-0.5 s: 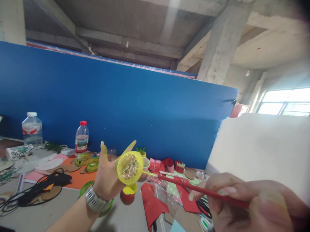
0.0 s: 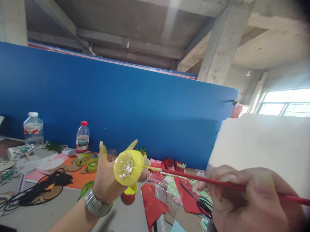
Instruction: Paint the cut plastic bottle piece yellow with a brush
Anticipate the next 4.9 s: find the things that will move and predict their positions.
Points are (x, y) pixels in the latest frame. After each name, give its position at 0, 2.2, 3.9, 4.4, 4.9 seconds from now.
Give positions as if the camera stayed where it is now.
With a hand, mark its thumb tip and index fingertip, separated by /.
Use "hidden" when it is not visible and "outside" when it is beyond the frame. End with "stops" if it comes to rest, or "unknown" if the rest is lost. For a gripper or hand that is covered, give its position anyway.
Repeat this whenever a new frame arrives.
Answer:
yellow-painted plastic bottle bottom: (129, 168) (142, 167) outside outside (144, 226)
long red paintbrush: (225, 184) hidden outside outside outside
left hand: (106, 144)/(134, 141) (112, 149)/(131, 145) (120, 213)/(130, 201) (123, 214)/(136, 200) (122, 230)/(133, 207)

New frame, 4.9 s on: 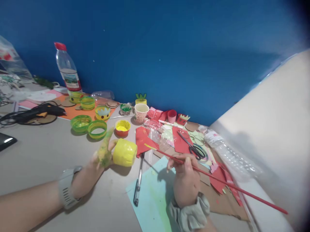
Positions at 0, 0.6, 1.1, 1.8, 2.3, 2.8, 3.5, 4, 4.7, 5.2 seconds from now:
yellow-painted plastic bottle bottom: (124, 153) (102, 148) (112, 151) (122, 158) (121, 159) (126, 164) (126, 159) (128, 161) (130, 159) (127, 154)
long red paintbrush: (206, 173) (164, 195) (163, 214) (180, 223) (191, 221) (209, 216) (216, 202) (214, 195) (222, 198) (220, 207)
left hand: (98, 152)/(116, 138) (84, 166)/(101, 128) (95, 207)/(105, 131) outside/(112, 138) outside/(112, 142) outside/(120, 161) outside/(118, 155) outside/(125, 159) outside/(125, 159) outside/(116, 144)
right hand: (187, 156)/(177, 159) (162, 185)/(151, 179) (157, 202)/(145, 194) (176, 208)/(162, 198) (188, 210)/(170, 202) (195, 189)/(178, 193) (187, 179)/(174, 195) (201, 175)/(184, 188) (200, 180)/(182, 193) (196, 183)/(179, 187)

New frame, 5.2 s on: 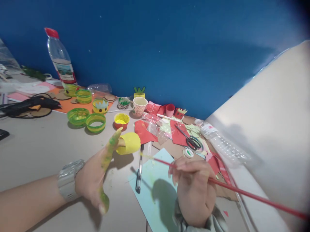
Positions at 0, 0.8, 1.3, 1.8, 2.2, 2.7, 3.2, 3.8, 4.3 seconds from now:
yellow-painted plastic bottle bottom: (129, 143) (130, 142) (129, 143) (123, 139) (106, 137) (116, 142) (120, 147) (121, 150) (119, 145)
long red paintbrush: (218, 183) (212, 178) (211, 170) (217, 171) (200, 96) (156, 68) (158, 47) (135, 51) (149, 38)
left hand: (99, 228)/(118, 133) (95, 215)/(117, 125) (86, 194)/(118, 130) (81, 165)/(107, 119) (80, 144)/(104, 121) (85, 116)/(111, 118) (87, 118)/(116, 124) (88, 119)/(118, 124) (90, 117)/(116, 121)
right hand: (196, 165)/(180, 170) (197, 164)/(179, 160) (195, 157)/(179, 157) (190, 153)/(178, 154) (156, 96)/(152, 109) (136, 70)/(143, 91) (140, 43)/(147, 78) (115, 56)/(133, 90) (130, 23)/(141, 76)

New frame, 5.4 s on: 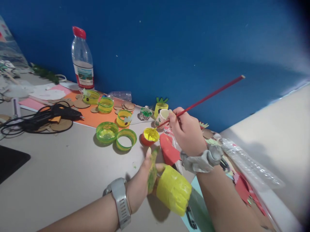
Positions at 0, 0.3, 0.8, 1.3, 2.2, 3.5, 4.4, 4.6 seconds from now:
yellow-painted plastic bottle bottom: (174, 190) (174, 192) (174, 191) (173, 189) hidden (170, 180) (170, 182) (172, 183)
long red paintbrush: (196, 104) (194, 105) (191, 107) (202, 105) (236, 92) hidden outside outside
left hand: (151, 146)/(179, 173) (153, 147)/(177, 162) (155, 148)/(179, 166) (155, 146)/(176, 153) unknown
right hand: (171, 113)/(173, 122) (169, 114)/(171, 122) (167, 114)/(171, 123) (173, 110)/(174, 121) (198, 90)/(181, 108) unknown

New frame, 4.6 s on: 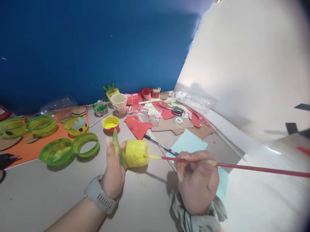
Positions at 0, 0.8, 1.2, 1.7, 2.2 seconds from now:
long red paintbrush: (225, 165) (221, 163) (220, 160) (217, 160) (213, 163)
left hand: (109, 133)/(119, 129) (104, 134)/(120, 130) (102, 133)/(123, 130) stops
right hand: (209, 156)/(187, 159) (206, 154)/(184, 157) (202, 151)/(182, 156) (202, 152)/(182, 157) (197, 154)/(178, 158)

